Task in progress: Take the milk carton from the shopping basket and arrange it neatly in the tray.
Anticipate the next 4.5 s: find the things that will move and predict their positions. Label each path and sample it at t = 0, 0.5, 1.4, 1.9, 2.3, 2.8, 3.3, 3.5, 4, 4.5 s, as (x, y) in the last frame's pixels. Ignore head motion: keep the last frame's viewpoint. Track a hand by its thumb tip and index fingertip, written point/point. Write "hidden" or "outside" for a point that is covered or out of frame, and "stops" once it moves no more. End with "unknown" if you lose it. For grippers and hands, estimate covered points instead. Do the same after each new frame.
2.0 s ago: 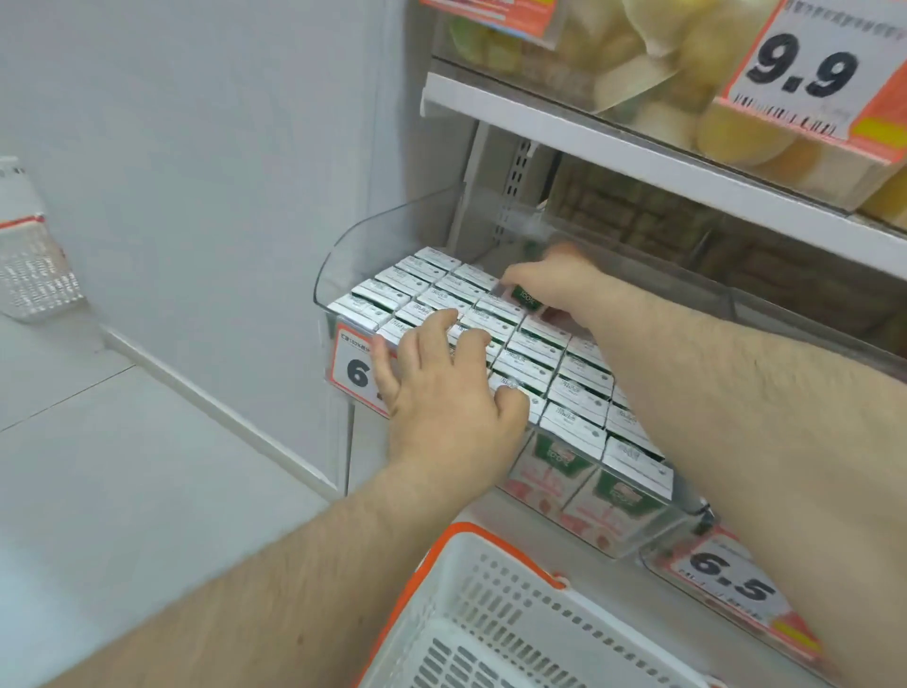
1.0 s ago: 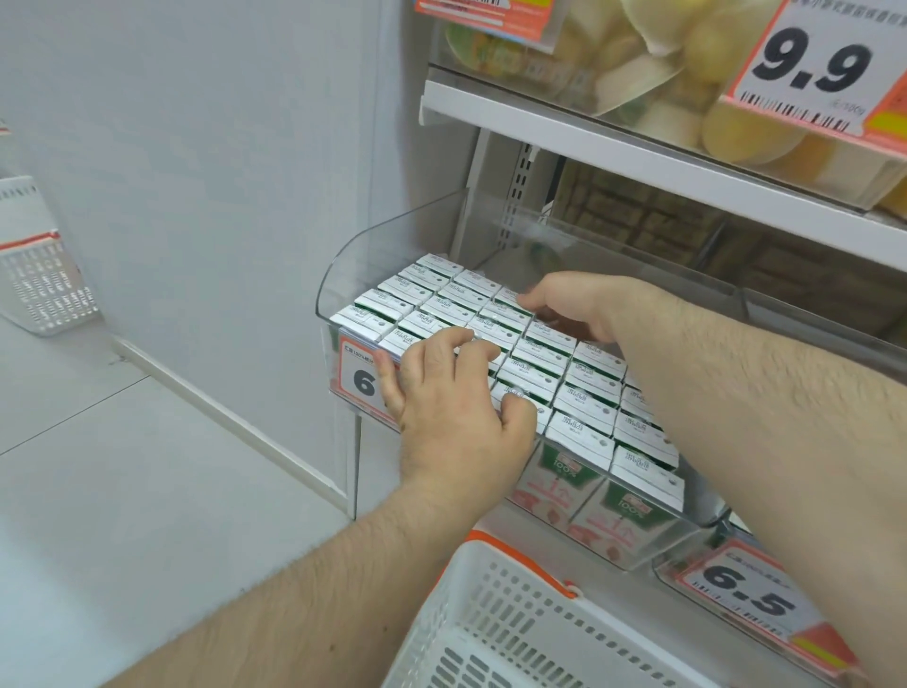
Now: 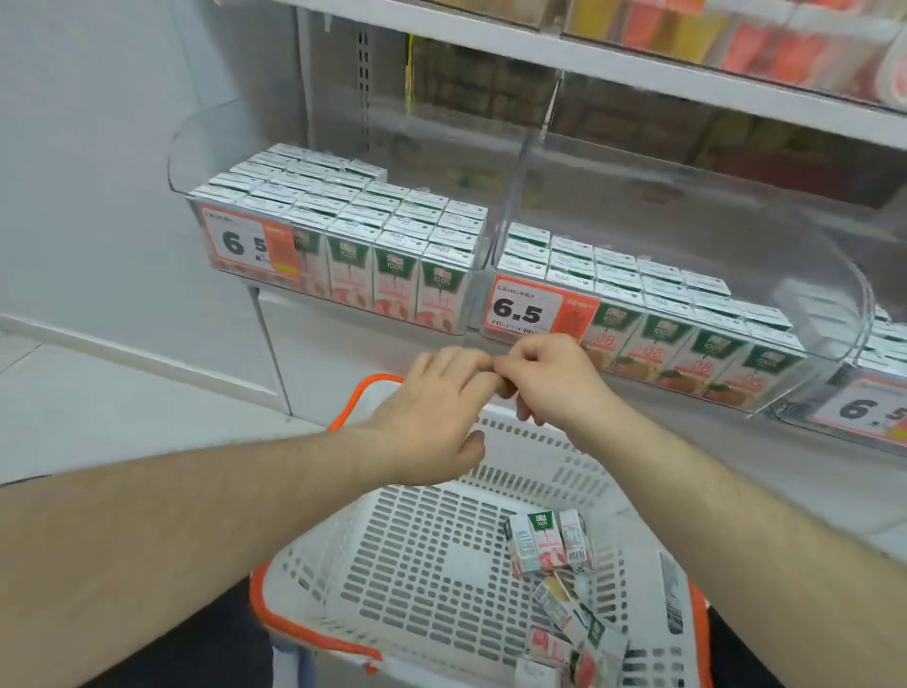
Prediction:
apple juice carton: (537, 674) (537, 674) (495, 582) (468, 541) (447, 575) (437, 568) (435, 565) (442, 559) (473, 551) (448, 444)
apple juice carton: (561, 606) (561, 606) (547, 592) (550, 525) (551, 548) (475, 587) (473, 618) stops
peach juice carton: (599, 653) (599, 653) (599, 653) (599, 653) (599, 653) (599, 653) (530, 577) (546, 561) (590, 482) (567, 338)
left hand: (477, 430)/(497, 386) (496, 543)/(494, 529) (479, 564)/(481, 576) (472, 509)/(468, 506) (468, 536)/(480, 528) (449, 538)/(453, 522) (446, 541)/(455, 525) (463, 532)/(480, 524) (570, 502)/(559, 449) (534, 372)/(564, 318)
right hand: (500, 366)/(505, 388) (552, 526)/(559, 538) (561, 616)/(560, 578) (561, 553)/(561, 509) (543, 538)/(555, 543) (468, 604)/(488, 591) (529, 602)/(539, 594) (554, 593)/(551, 565) (565, 492)/(575, 456) (546, 386)/(569, 308)

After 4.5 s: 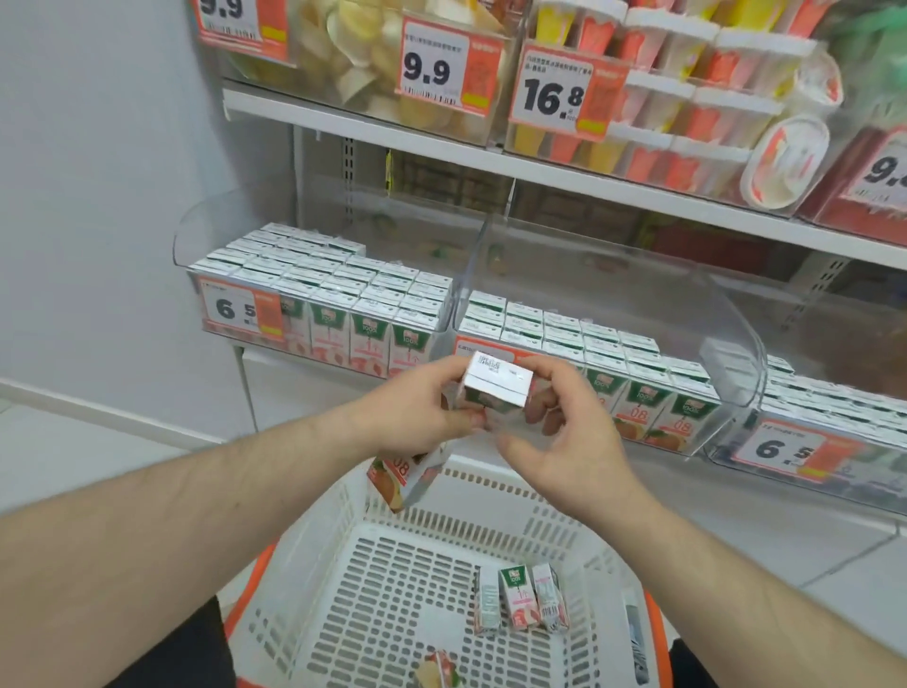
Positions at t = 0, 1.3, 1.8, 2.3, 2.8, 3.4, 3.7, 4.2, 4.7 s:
apple juice carton: (405, 477) (286, 343) (288, 337) (290, 317) (362, 357) (503, 348) (536, 364) (681, 319) (681, 319)
peach juice carton: (495, 386) (362, 248) (370, 253) stops
left hand: (487, 418)/(508, 372) (311, 282)/(311, 273) (309, 290)/(313, 283) (291, 260)/(298, 244) (338, 260)/(366, 272) (504, 375)/(509, 327) (524, 395)/(531, 352) (640, 343)/(636, 312) (627, 358)/(615, 341)
right hand: (496, 431)/(511, 363) (387, 261)/(385, 253) (331, 234)/(348, 266) (358, 196)/(372, 227) (390, 328)/(388, 322) (491, 368)/(509, 337) (572, 324)/(560, 332) (689, 292)/(689, 309) (683, 317)/(685, 320)

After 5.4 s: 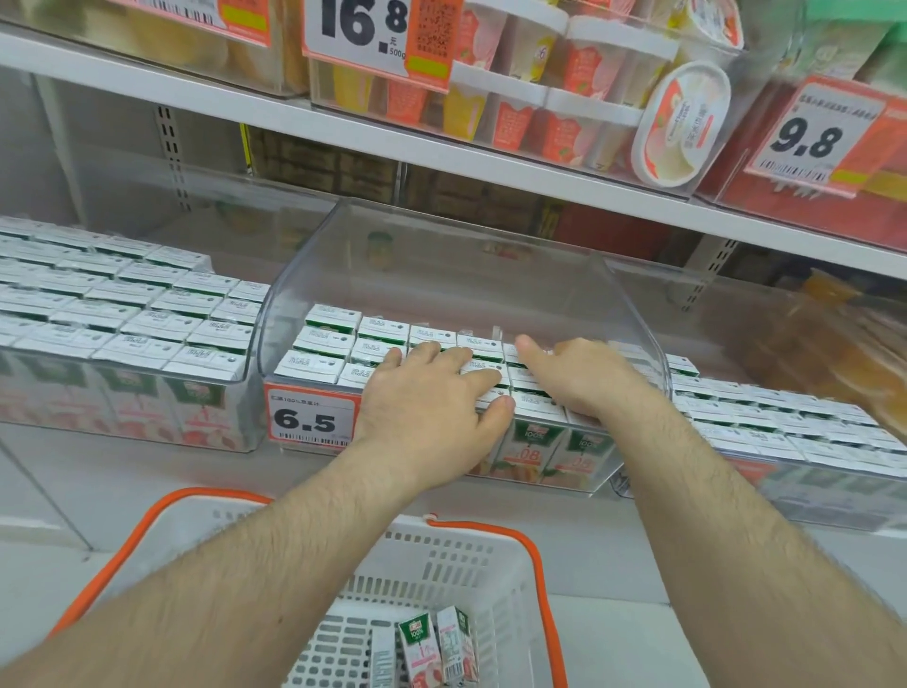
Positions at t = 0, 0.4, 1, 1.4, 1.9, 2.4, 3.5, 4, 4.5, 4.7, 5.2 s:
apple juice carton: (624, 366) (603, 366) (572, 366) stops
apple juice carton: hidden hidden outside outside outside outside (131, 567) (181, 523) (100, 545) (58, 556) outside
peach juice carton: (383, 657) (383, 657) (383, 657) (383, 657) (383, 657) (387, 645) (355, 479) (302, 443) (318, 452) (327, 436) (248, 382)
left hand: (508, 390)/(501, 359) (507, 395)/(492, 367) (386, 582)/(390, 553) (312, 680)/(318, 656) outside outside (238, 459)/(246, 465) (304, 497)/(309, 448) (282, 464)/(295, 415) (278, 469)/(288, 400) (198, 412)/(225, 388)
right hand: (522, 331)/(554, 359) (488, 369)/(544, 356) (391, 577)/(396, 545) (413, 655)/(420, 668) outside outside/(400, 617) (352, 549)/(329, 482) (303, 504)/(309, 448) (215, 493)/(287, 416) (297, 465)/(326, 432) (265, 313)/(244, 380)

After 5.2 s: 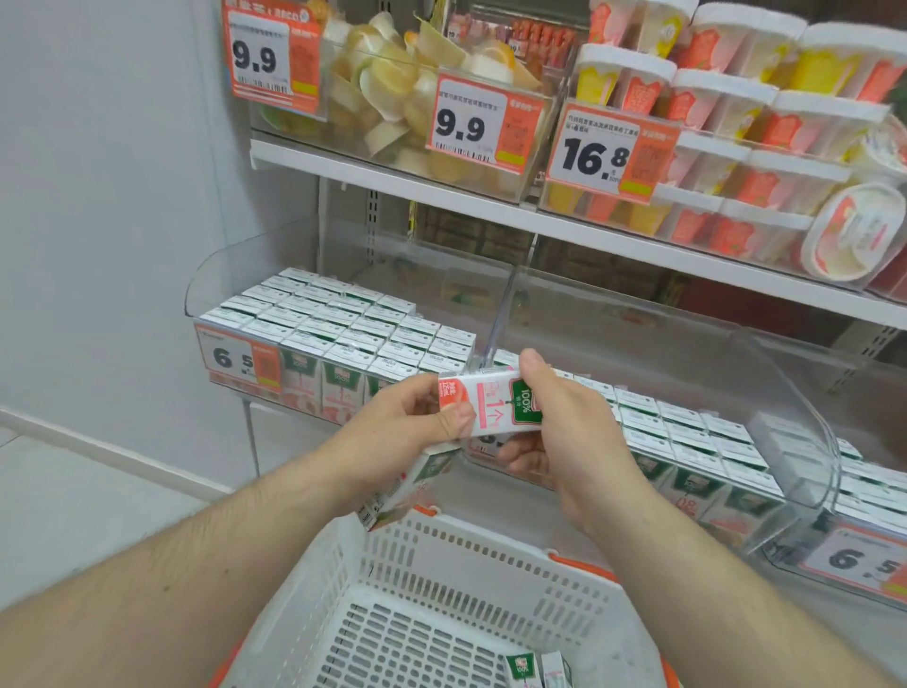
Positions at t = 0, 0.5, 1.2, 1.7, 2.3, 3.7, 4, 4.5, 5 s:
apple juice carton: (411, 485) (337, 373) (335, 382) (335, 385) (418, 428) (543, 435) (579, 317) (527, 350) (518, 352)
peach juice carton: (490, 401) (439, 282) (425, 321) (424, 319) stops
left hand: (484, 415)/(479, 403) (325, 296)/(360, 314) (357, 332)/(368, 339) (353, 330)/(366, 336) (394, 312)/(433, 355) (528, 456)/(526, 403) (511, 413)/(492, 345) (505, 409)/(478, 355) (503, 409)/(480, 359)
right hand: (521, 355)/(494, 399) (434, 233)/(457, 272) (411, 309)/(424, 313) (406, 311)/(421, 323) (427, 410)/(440, 369) (563, 397)/(534, 431) (592, 302)/(585, 307) (500, 337)/(508, 341) (521, 353)/(510, 373)

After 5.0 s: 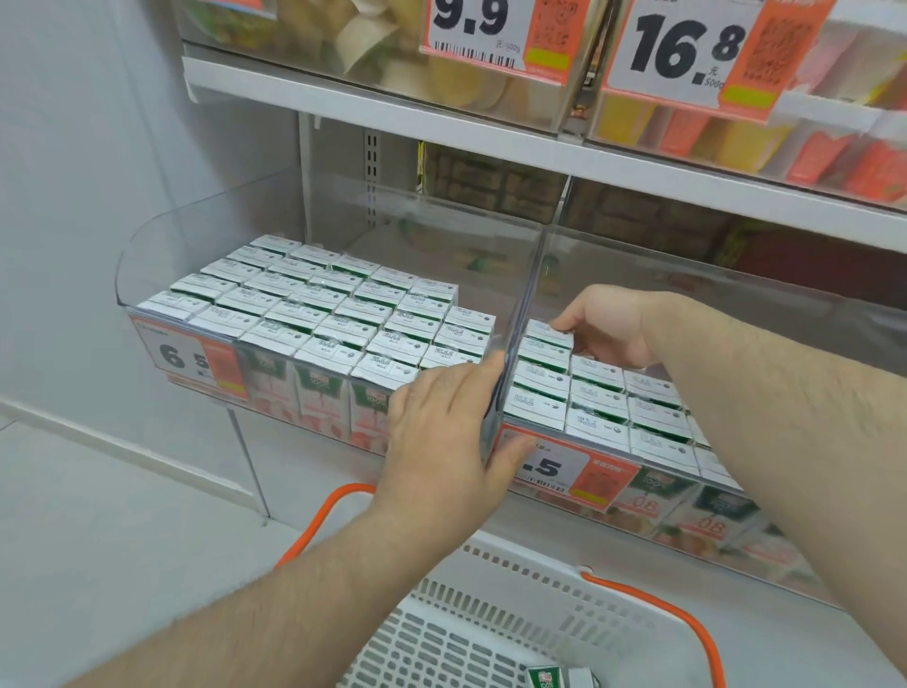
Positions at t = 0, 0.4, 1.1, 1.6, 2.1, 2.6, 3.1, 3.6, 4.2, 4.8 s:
peach juice carton: hidden hidden outside outside outside outside outside outside outside (416, 540)
peach juice carton: (581, 678) (581, 678) (581, 678) (581, 678) (581, 678) (581, 678) outside (569, 667) (565, 645) (507, 520)
left hand: (534, 428)/(501, 355) (533, 431)/(502, 347) (567, 681)/(576, 661) outside outside outside outside outside outside/(504, 602) (511, 599)/(463, 498)
right hand: (553, 338)/(538, 363) (549, 323)/(568, 340) (603, 633)/(639, 665) outside outside outside outside outside/(577, 681) outside/(520, 644) (506, 545)/(442, 502)

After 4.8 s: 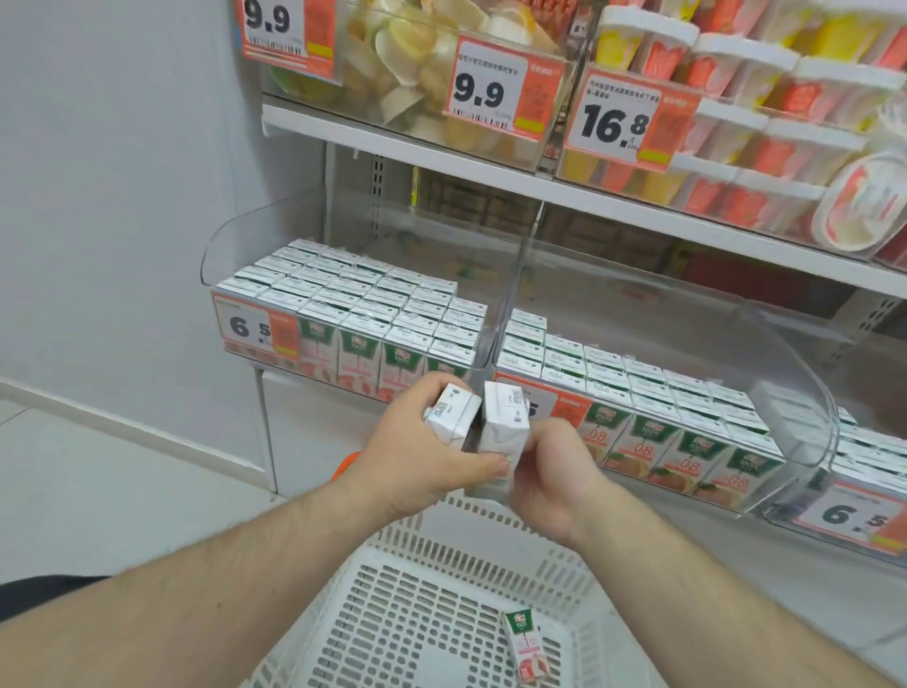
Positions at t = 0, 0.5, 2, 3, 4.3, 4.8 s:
peach juice carton: (451, 417) (433, 342) (360, 303) (354, 264) (339, 208) (320, 236)
peach juice carton: (500, 437) (466, 336) (482, 301) (492, 295) (492, 295) hidden
left hand: (507, 464)/(475, 406) (446, 340)/(435, 309) (386, 327)/(369, 308) (396, 304)/(368, 226) (308, 260)/(267, 210) (295, 285)/(277, 254)
right hand: (501, 450)/(455, 425) (454, 293)/(446, 313) (428, 255)/(442, 279) (388, 313)/(363, 255) (328, 213)/(341, 196) (305, 233)/(323, 234)

